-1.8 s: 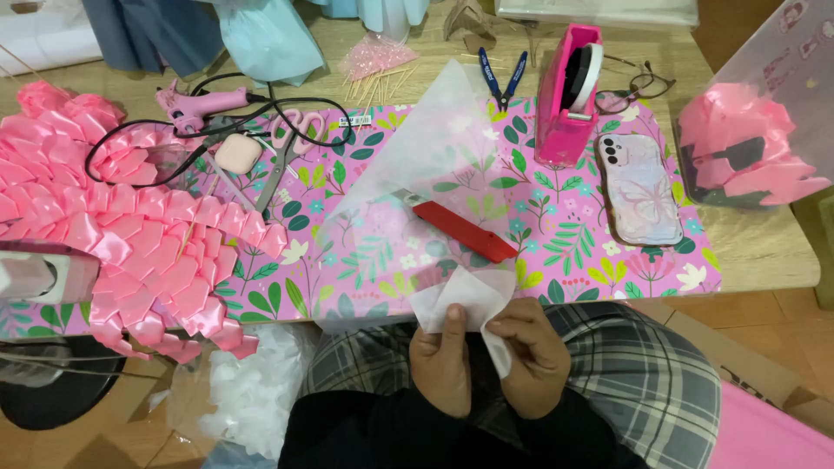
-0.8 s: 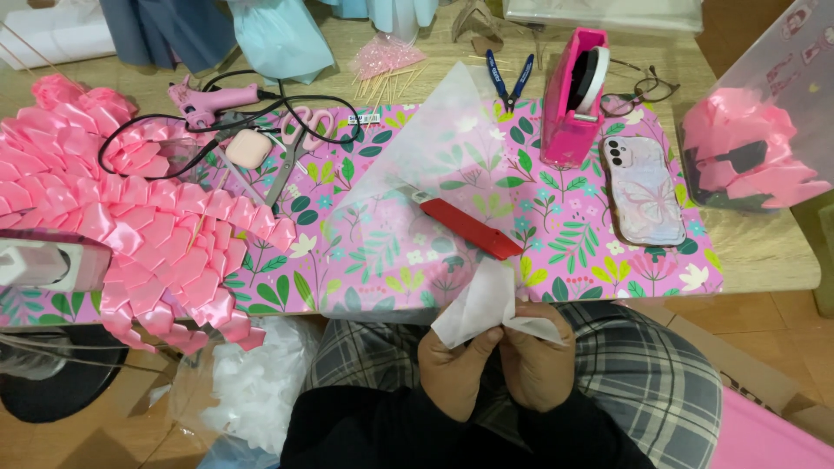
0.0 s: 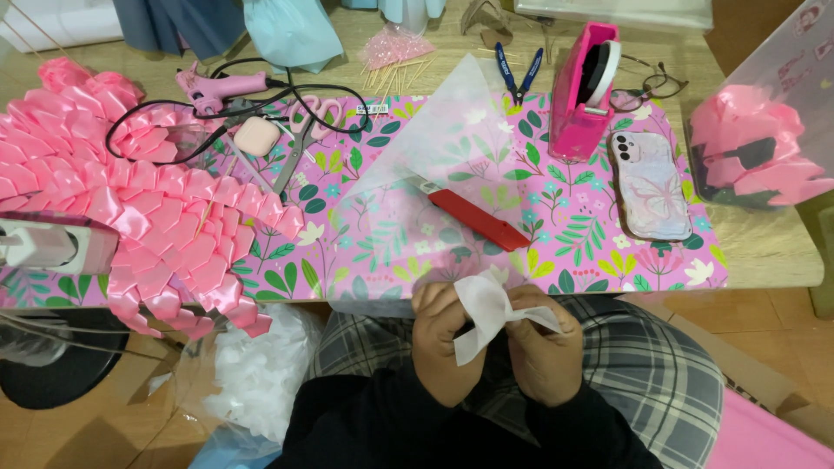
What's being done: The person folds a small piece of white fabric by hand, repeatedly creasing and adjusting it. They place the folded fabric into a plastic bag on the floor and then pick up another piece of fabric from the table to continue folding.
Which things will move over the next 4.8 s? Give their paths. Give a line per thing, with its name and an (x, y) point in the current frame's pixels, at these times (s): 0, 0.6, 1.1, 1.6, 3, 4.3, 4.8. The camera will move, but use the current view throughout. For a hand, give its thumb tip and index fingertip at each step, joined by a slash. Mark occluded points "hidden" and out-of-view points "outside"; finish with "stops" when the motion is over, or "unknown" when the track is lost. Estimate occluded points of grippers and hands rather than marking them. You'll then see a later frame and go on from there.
small white fabric piece: (490, 310) (479, 310) (465, 323) (453, 315) (440, 323) (438, 307) (440, 311)
left hand: (496, 312)/(495, 304) (485, 313)/(471, 332) (490, 338)/(474, 335) (454, 320)/(451, 324) (438, 321)/(433, 328) (471, 325)/(460, 317) (470, 325)/(464, 309)
right hand: (506, 318)/(510, 310) (503, 318)/(510, 314) (492, 327)/(500, 323) (479, 335)/(486, 320) (504, 319)/(498, 309) (477, 323)/(475, 316) (476, 324)/(480, 316)

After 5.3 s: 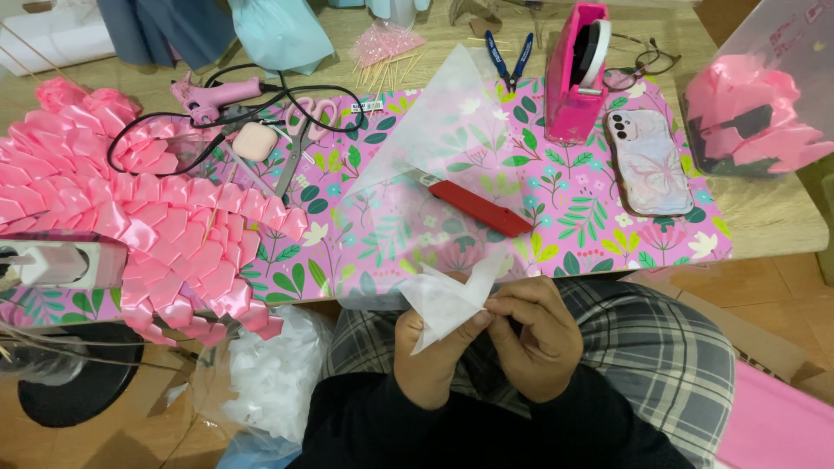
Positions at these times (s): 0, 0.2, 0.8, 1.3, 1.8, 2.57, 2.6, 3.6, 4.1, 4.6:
small white fabric piece: (451, 301) (452, 302) (455, 302) (445, 293) (460, 307) (487, 342) (485, 344) (452, 313) (459, 323) (426, 307)
left hand: (485, 315)/(470, 283) (486, 316)/(473, 283) (479, 325)/(471, 304) (470, 310)/(463, 305) (476, 323)/(474, 300) (490, 330)/(490, 322) (488, 331)/(489, 323) (474, 319)/(469, 305) (472, 324)/(466, 310) (447, 313)/(437, 297)
right hand: (488, 309)/(489, 303) (490, 312)/(491, 306) (483, 316)/(482, 312) (475, 311)/(487, 309) (490, 315)/(496, 306) (486, 332)/(488, 323) (483, 335)/(484, 324) (480, 314)/(484, 301) (481, 321)/(481, 323) (492, 253)/(500, 218)

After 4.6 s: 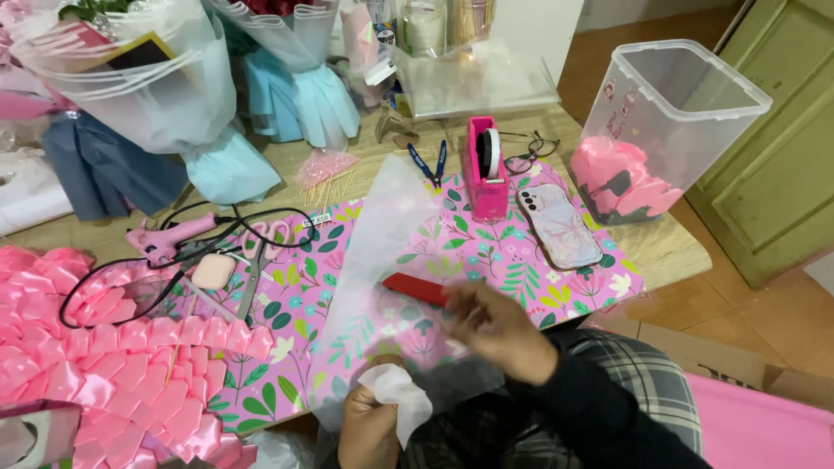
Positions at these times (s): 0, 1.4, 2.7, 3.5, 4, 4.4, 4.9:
small white fabric piece: (399, 396) (378, 391) (370, 386) stops
pink tape dispenser: (485, 168) (478, 184) (463, 169) (492, 164) (481, 162) stops
left hand: (420, 398)/(407, 383) (398, 387)/(392, 377) (383, 385)/(383, 378) (382, 388)/(384, 380) stops
right hand: (446, 331)/(445, 298) (502, 184)/(513, 203) (512, 175)/(516, 177) (515, 179)/(516, 181) (515, 178)/(515, 179) (511, 186)/(513, 190) (514, 183)/(514, 189)

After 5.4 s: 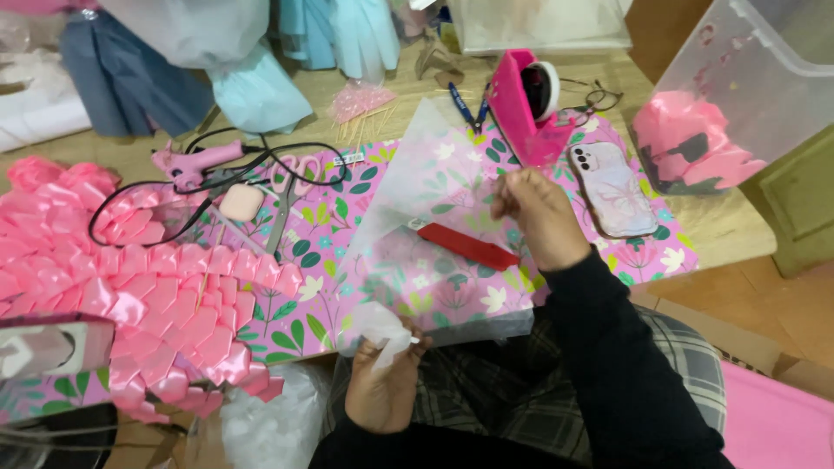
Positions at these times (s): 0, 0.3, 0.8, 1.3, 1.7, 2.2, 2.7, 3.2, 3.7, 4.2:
small white fabric piece: (382, 331) (413, 332) (436, 345) (441, 342) (473, 355) (469, 383) (480, 378) (495, 415) (482, 363) (467, 331)
left hand: (403, 341)/(400, 330) (430, 351)/(423, 333) (449, 365)/(445, 342) (448, 361)/(445, 336) (462, 366)/(462, 344) (464, 363)/(469, 357) (469, 358)/(471, 355) (498, 400)/(482, 339) (484, 348)/(468, 348) (491, 355)/(483, 339)
right hand: (512, 179)/(512, 193) (469, 366)/(478, 365) (466, 378)/(474, 370) (461, 362)/(466, 357) (477, 362)/(498, 361) (482, 357)/(477, 347) (495, 354)/(487, 346) (514, 388)/(512, 386) (498, 348)/(494, 336) (495, 341)/(503, 338)

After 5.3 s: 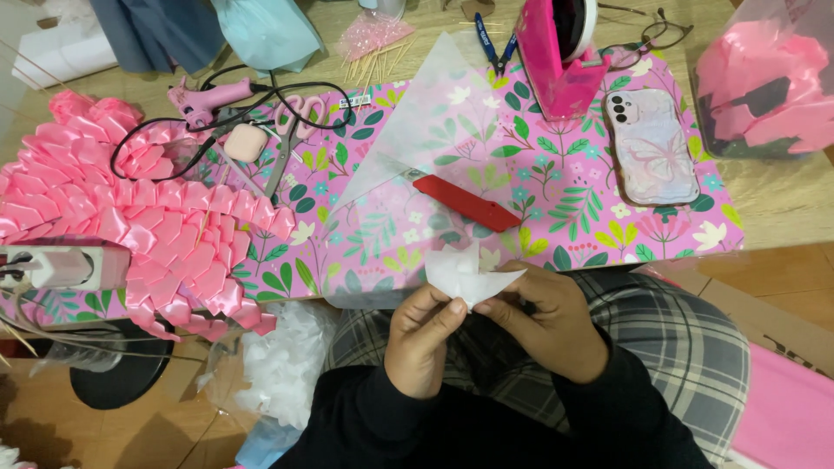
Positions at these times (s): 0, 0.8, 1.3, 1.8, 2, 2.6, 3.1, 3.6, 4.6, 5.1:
small white fabric piece: (465, 278) (472, 266) (459, 270) (445, 275) (448, 278) (455, 281) (456, 278) (472, 282) (394, 318) (358, 355)
left hand: (461, 303)/(465, 300) (463, 292)/(457, 284) (473, 302)/(397, 244) (452, 295)/(446, 295) (449, 296)/(441, 295) (452, 295)/(445, 296) (460, 301)/(437, 271) (447, 313)/(432, 302) (355, 363)/(351, 357) (368, 379)/(371, 338)
right hand: (481, 305)/(485, 299) (480, 298)/(488, 283) (478, 300)/(482, 281) (464, 314)/(466, 292) (466, 316)/(466, 298) (470, 315)/(464, 298) (466, 312)/(470, 309) (485, 314)/(481, 305) (415, 329)/(408, 296) (364, 386)/(358, 371)

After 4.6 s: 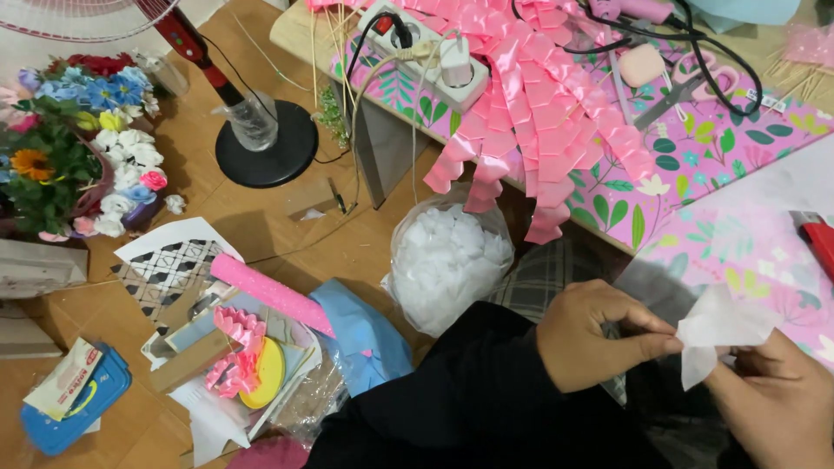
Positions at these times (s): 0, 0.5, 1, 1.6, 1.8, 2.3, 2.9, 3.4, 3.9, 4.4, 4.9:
small white fabric piece: (717, 330) (653, 334) (698, 349) (708, 373) (693, 390) (695, 379) (729, 348) (738, 386) (751, 402) (639, 364) (490, 270)
left hand: (676, 344)/(670, 334) (642, 359)/(649, 324) (661, 363)/(654, 354) (696, 376)/(699, 356) (695, 386)/(694, 368) (682, 387)/(679, 372) (715, 395)/(708, 394) (748, 457)/(732, 415) outside/(702, 439) (637, 379)/(600, 383) (481, 275)/(469, 291)
right hand: (688, 347)/(703, 315) (666, 368)/(669, 352) (686, 381)/(692, 368) (722, 402)/(721, 401) (720, 404)/(713, 393) (715, 404)/(749, 433) (719, 391)/(733, 397) (695, 399)/(806, 397) (670, 410)/(810, 361) (614, 364)/(669, 305) (497, 290)/(497, 257)

